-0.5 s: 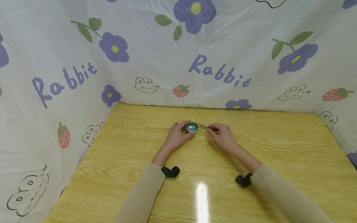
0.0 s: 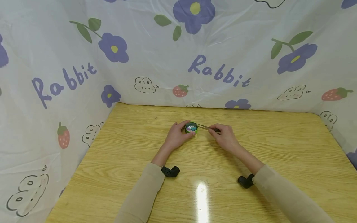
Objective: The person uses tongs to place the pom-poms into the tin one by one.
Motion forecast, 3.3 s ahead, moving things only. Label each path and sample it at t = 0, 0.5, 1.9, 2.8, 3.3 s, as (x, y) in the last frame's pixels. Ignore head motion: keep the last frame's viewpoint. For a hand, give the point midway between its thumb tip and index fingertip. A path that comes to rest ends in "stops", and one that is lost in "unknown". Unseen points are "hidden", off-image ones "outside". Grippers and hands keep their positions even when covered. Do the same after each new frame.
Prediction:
metal tweezers: (209, 128) (217, 128) (241, 133) (241, 136) (242, 136)
right hand: (203, 129) (211, 129) (234, 134) (237, 139) (237, 139)

